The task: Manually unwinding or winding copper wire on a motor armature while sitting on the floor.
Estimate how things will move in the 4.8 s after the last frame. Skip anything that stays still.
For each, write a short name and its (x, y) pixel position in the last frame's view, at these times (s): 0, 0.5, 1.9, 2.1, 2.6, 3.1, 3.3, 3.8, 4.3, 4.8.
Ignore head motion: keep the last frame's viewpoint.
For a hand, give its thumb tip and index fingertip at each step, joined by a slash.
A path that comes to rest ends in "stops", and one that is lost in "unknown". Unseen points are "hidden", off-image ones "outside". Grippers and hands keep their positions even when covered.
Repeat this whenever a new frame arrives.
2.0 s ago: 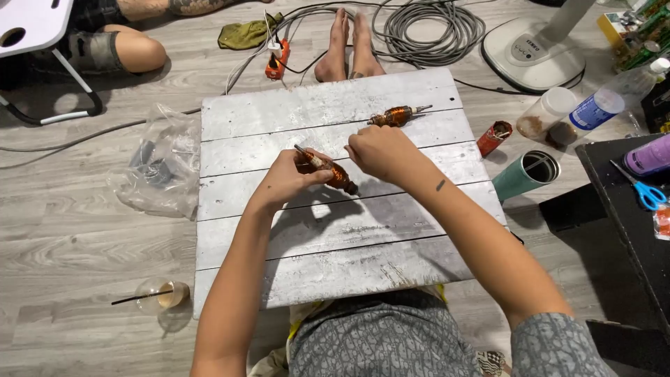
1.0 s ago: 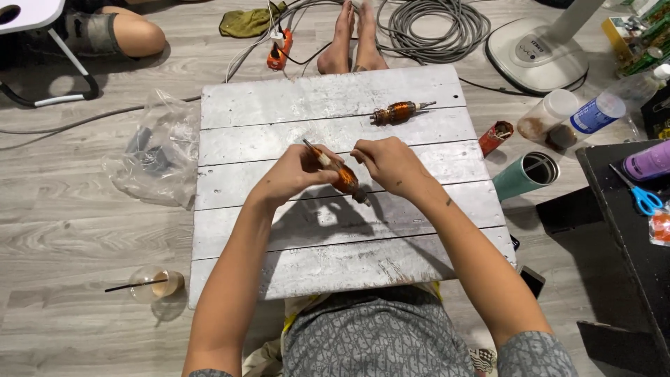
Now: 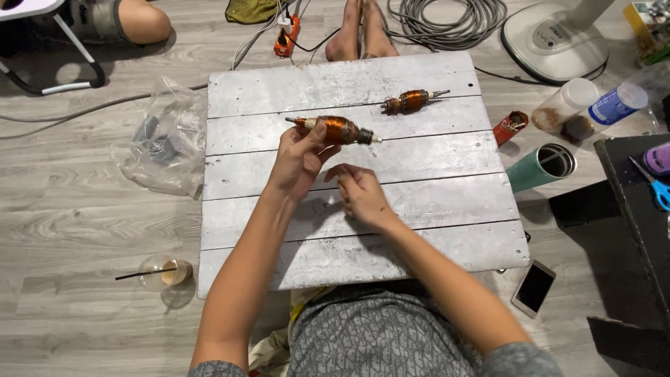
copper-wound motor armature: (336, 130) (350, 158) (337, 133) (335, 136) (335, 125) (332, 135) (341, 145) (331, 132) (337, 138) (346, 151)
left hand: (322, 124)/(328, 125) (355, 159)/(347, 152) (330, 122)/(325, 140) (323, 124)/(317, 138) (330, 121)/(326, 127) (322, 124)/(327, 127) (336, 137)/(334, 138) (321, 123)/(323, 128) (338, 133)/(335, 135) (344, 143)/(343, 140)
right hand: (341, 170)/(329, 178) (375, 140)/(385, 146) (328, 161)/(321, 174) (344, 156)/(340, 166) (331, 137)/(335, 150) (352, 120)/(349, 132) (361, 101)/(360, 114) (340, 160)/(332, 165) (342, 142)/(350, 144) (357, 135)/(355, 140)

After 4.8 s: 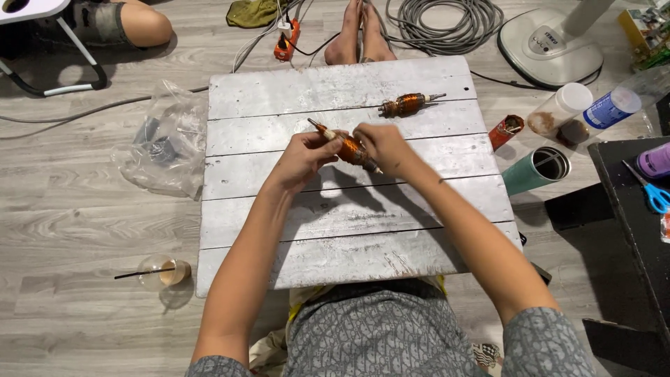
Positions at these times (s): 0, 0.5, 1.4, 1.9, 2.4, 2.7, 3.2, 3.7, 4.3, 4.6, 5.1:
copper-wound motor armature: (349, 149) (338, 139) (329, 121) (347, 147) (345, 149) (346, 146) (341, 134) (338, 139) (340, 144) (338, 152) (337, 159)
left hand: (346, 141)/(345, 138) (339, 135)/(334, 132) (325, 117)/(319, 108) (344, 146)/(342, 129) (350, 154)/(345, 137) (348, 148)/(338, 127) (341, 131)/(323, 131) (341, 134)/(315, 137) (331, 144)/(318, 128) (330, 154)/(320, 128) (325, 162)/(318, 127)
right hand: (359, 133)/(357, 139) (352, 125)/(356, 136) (330, 156)/(320, 167) (363, 145)/(364, 154) (368, 143)/(368, 147) (356, 138)/(359, 140) (347, 144)/(348, 131) (347, 160)/(346, 133) (367, 136)/(354, 143) (354, 145)/(331, 156) (360, 149)/(328, 164)

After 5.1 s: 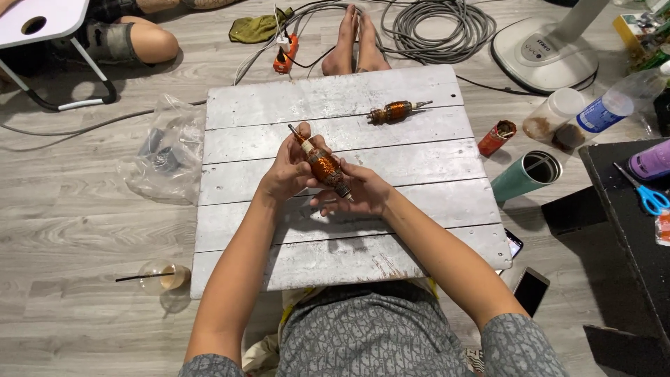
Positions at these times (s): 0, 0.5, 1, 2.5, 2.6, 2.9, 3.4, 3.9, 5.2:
copper-wound motor armature: (323, 165) (325, 168) (338, 148) (336, 148) (336, 148) (334, 149) (335, 151) stops
left hand: (310, 168)/(305, 135) (312, 171)/(305, 137) (323, 140)/(310, 122) (316, 140)/(319, 145) (316, 139)/(319, 144) (317, 141)/(320, 144) (320, 142)/(323, 145) (322, 146)/(325, 148) (330, 151)/(324, 156)
right hand: (345, 155)/(315, 170) (343, 157)/(319, 174) (349, 145)/(331, 147) (333, 155)/(331, 128) (333, 155)/(334, 132) (331, 153)/(335, 135) (330, 152)/(327, 139) (331, 158)/(329, 140) (330, 160)/(333, 138)

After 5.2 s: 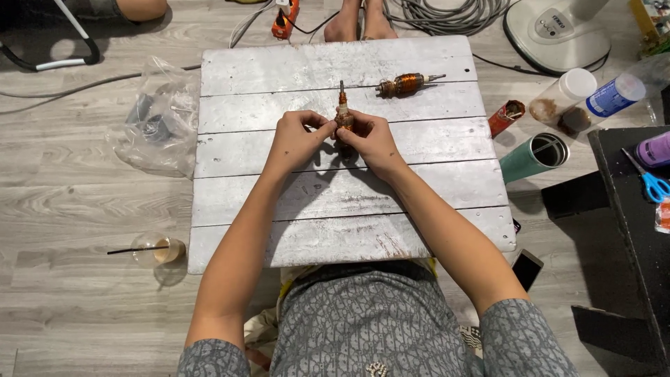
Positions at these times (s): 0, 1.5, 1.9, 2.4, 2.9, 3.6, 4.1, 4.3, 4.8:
copper-wound motor armature: (344, 126) (347, 127) (352, 123) (351, 142) (354, 137) (345, 123) stops
left hand: (336, 124)/(328, 129) (335, 123)/(334, 122) (343, 126)/(343, 100) (350, 148)/(360, 130) (359, 155)/(367, 133) (344, 130)/(350, 113) (346, 126)/(352, 112) (342, 122)/(350, 109) (340, 127)/(347, 112)
right hand: (335, 133)/(339, 110) (339, 132)/(339, 110) (350, 124)/(360, 89) (355, 150)/(357, 82) (359, 150)/(358, 84) (353, 121)/(355, 114) (362, 112)/(361, 104) (365, 110)/(360, 112) (365, 115)/(352, 116)

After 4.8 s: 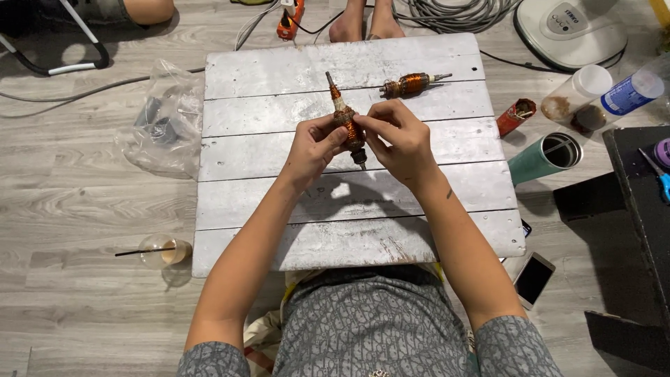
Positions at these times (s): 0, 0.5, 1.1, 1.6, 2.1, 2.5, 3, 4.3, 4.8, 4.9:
left hand: (344, 128)/(352, 113) (347, 126)/(353, 110) (348, 125)/(354, 109) (354, 140)/(360, 121) (354, 140)/(362, 127) (351, 135)/(361, 120) (351, 133)/(359, 118) (356, 140)/(361, 125) stops
right hand: (369, 116)/(356, 117) (368, 122)/(355, 118) (363, 120)/(361, 107) (365, 135)/(363, 112) (361, 134)/(366, 119) (361, 132)/(364, 134) (358, 130)/(362, 130) (356, 133)/(355, 121) (356, 133)/(360, 118) (358, 133)/(361, 119)

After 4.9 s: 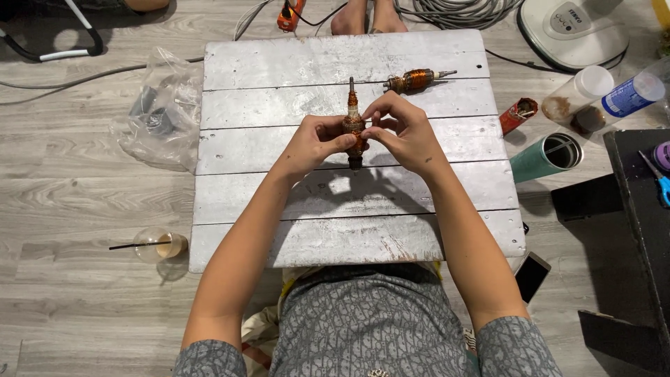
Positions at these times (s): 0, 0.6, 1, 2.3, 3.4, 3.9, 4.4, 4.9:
copper-wound motor armature: (354, 132) (359, 134) (366, 138) (366, 142) (368, 141) (370, 141) (366, 142) (351, 102)
left hand: (360, 138)/(365, 121) (368, 146)/(367, 120) (373, 156)/(375, 123) (373, 157)/(377, 128) (373, 147)/(381, 132) (373, 137)/(380, 145) (370, 137)/(378, 137) (352, 105)/(359, 95)
right hand: (361, 129)/(365, 116) (378, 129)/(378, 121) (385, 137)/(386, 129) (381, 141)/(382, 127) (390, 132)/(386, 123) (389, 120)/(383, 121) (384, 121)/(377, 123) (385, 110)/(379, 114)

